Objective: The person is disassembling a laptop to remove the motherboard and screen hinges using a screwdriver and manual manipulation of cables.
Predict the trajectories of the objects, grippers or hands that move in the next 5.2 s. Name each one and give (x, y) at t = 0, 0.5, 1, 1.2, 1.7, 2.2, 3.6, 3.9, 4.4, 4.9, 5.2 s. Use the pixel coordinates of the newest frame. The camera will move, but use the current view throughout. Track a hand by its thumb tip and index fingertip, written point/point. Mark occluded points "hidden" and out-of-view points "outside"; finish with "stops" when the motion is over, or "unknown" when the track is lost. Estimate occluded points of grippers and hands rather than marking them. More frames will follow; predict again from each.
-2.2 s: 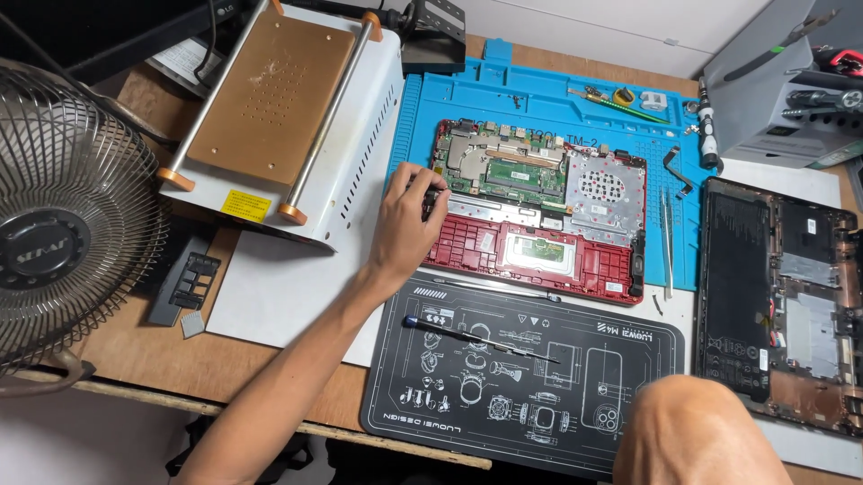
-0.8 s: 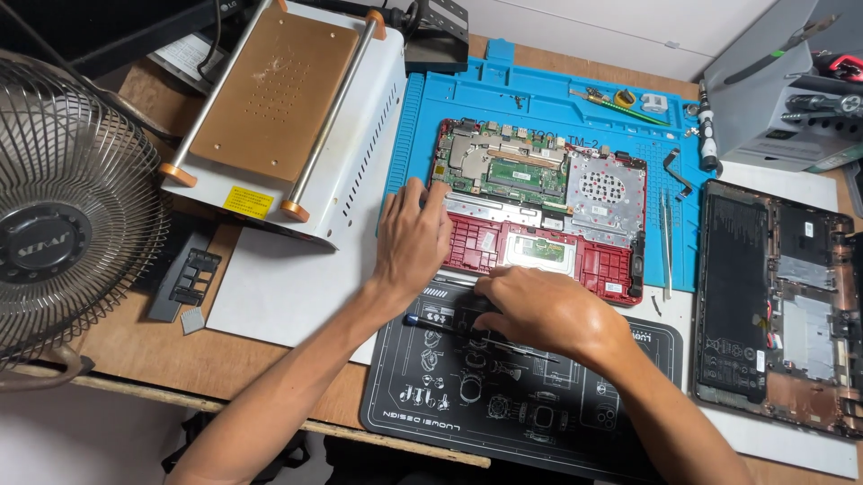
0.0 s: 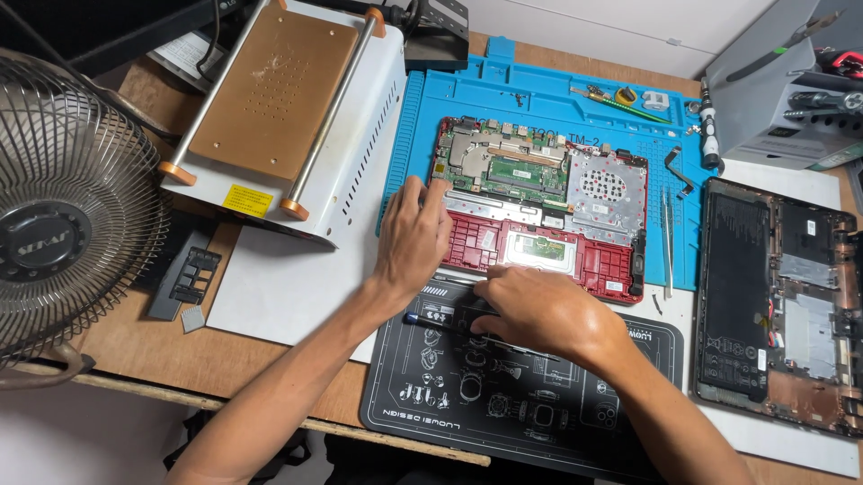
black laptop speaker pair with red wire: hidden hidden (440, 214) (439, 216) (430, 233) (430, 233) (430, 233) (430, 233) (436, 231) (427, 210) (432, 215)
left hand: (438, 208)/(449, 193) (438, 206)/(447, 190) (439, 207)/(446, 192) (439, 205)/(444, 190) (436, 198)/(434, 176) (439, 199)/(438, 178) (438, 194)/(447, 172) (438, 191)/(447, 170) (457, 203)/(456, 161) (456, 196)/(471, 184) (462, 205)/(467, 200)
right hand: (478, 330)/(496, 311) (479, 331)/(497, 310) (478, 332)/(495, 309) (479, 330)/(493, 309) (465, 269)/(468, 256) (431, 260)/(442, 236) (464, 213)/(463, 210) (462, 217)/(465, 212) (470, 208)/(472, 207) (467, 212)/(470, 207) (466, 217)/(470, 213)

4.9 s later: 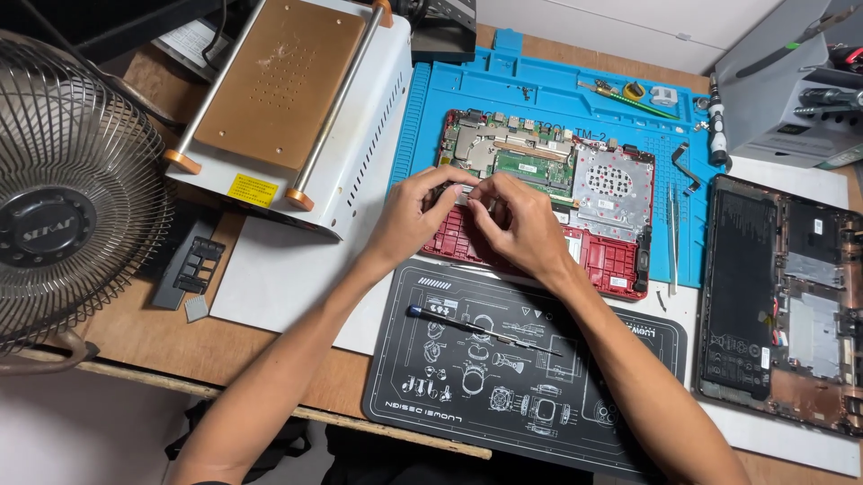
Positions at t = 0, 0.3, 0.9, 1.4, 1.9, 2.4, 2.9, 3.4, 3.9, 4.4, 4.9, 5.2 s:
black laptop speaker pair with red wire: (436, 199) (440, 204) (442, 208) (447, 211) (448, 212) (442, 206) (444, 209) (440, 204) (440, 205) (443, 213) (451, 211) (453, 210)
left hand: (462, 188)/(478, 176) (469, 197)/(473, 192) (466, 200)/(472, 198) (470, 204)/(473, 204) (472, 209)/(475, 207) (464, 197)/(470, 196) (465, 199)/(470, 194) (459, 192)/(465, 188) (459, 192)/(465, 191) (467, 198)/(472, 196) stops
right hand: (473, 205)/(475, 199) (472, 209)/(476, 205) (480, 203)/(487, 205) (479, 221)/(489, 217) (484, 226)/(495, 221) (482, 220)/(491, 214) (497, 201)/(498, 199) (494, 207)/(500, 203) (495, 206)/(500, 202) (533, 217)/(536, 215) (561, 232)/(565, 233) (567, 232)/(571, 232)

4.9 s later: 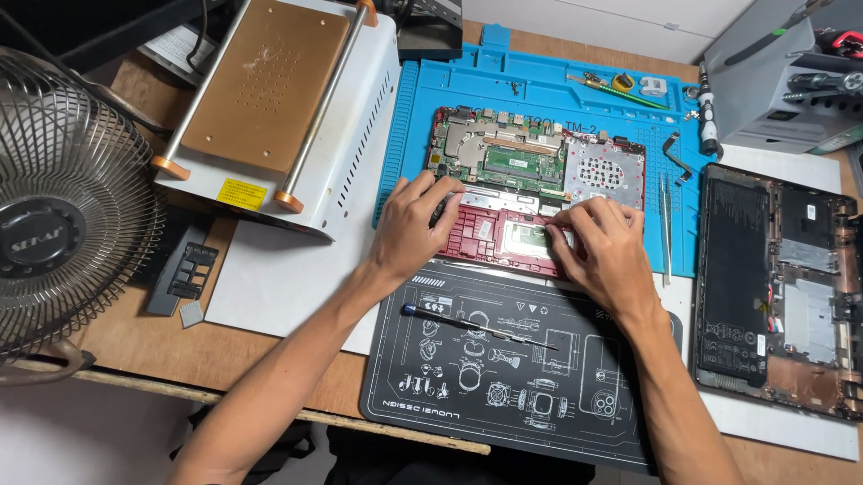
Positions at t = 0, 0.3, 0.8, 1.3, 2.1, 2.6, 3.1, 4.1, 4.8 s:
right hand: (554, 228)/(558, 228) (559, 227)/(563, 227) (610, 228)/(603, 211) (566, 235)/(565, 220) (589, 222)/(587, 219) (601, 225)/(595, 220) (672, 212)/(671, 207) (634, 220)/(646, 224) (641, 209)/(646, 213)

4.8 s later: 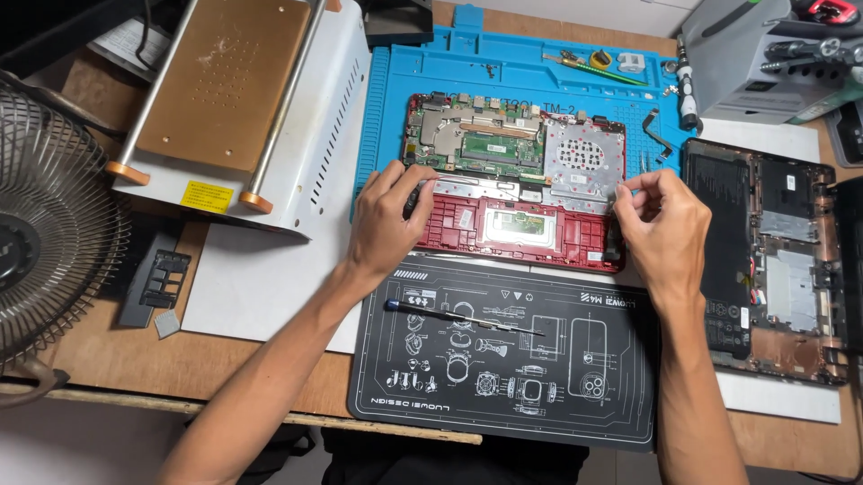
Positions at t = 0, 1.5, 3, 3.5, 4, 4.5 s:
black laptop speaker pair with red wire: (411, 202) (412, 202) (417, 167) (480, 222) (491, 225) (481, 227)
left hand: (431, 186)/(436, 179) (430, 185)/(434, 178) (425, 178)/(421, 151) (484, 234)/(489, 204) (488, 240)/(496, 212) (490, 244)/(495, 218)
right hand: (621, 189)/(627, 193) (607, 195)/(621, 210) (622, 202)/(625, 154) (574, 220)/(577, 200) (519, 241)/(518, 223) (506, 247)/(498, 234)

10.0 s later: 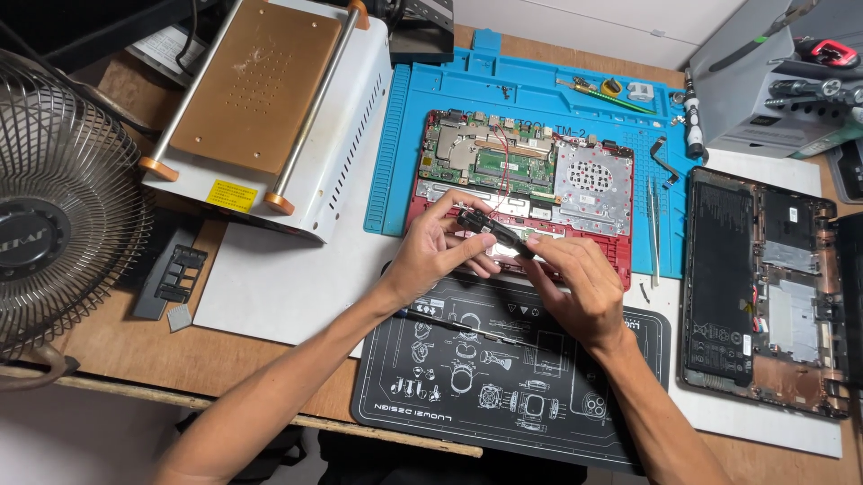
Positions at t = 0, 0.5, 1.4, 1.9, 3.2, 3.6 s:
black laptop speaker pair with red wire: (494, 230) (491, 236) (171, 313) (166, 299) (207, 328) (207, 328)
left hand: (493, 241)/(492, 210) (485, 247)/(485, 216) (182, 324)/(170, 307) (186, 311)/(147, 299) (373, 277)/(368, 280) (454, 182)/(451, 187)
right hand: (524, 254)/(526, 243) (513, 254)/(515, 247) (207, 283)/(212, 281) (200, 278)/(200, 271) (437, 319)/(438, 311) (437, 327)/(439, 310)

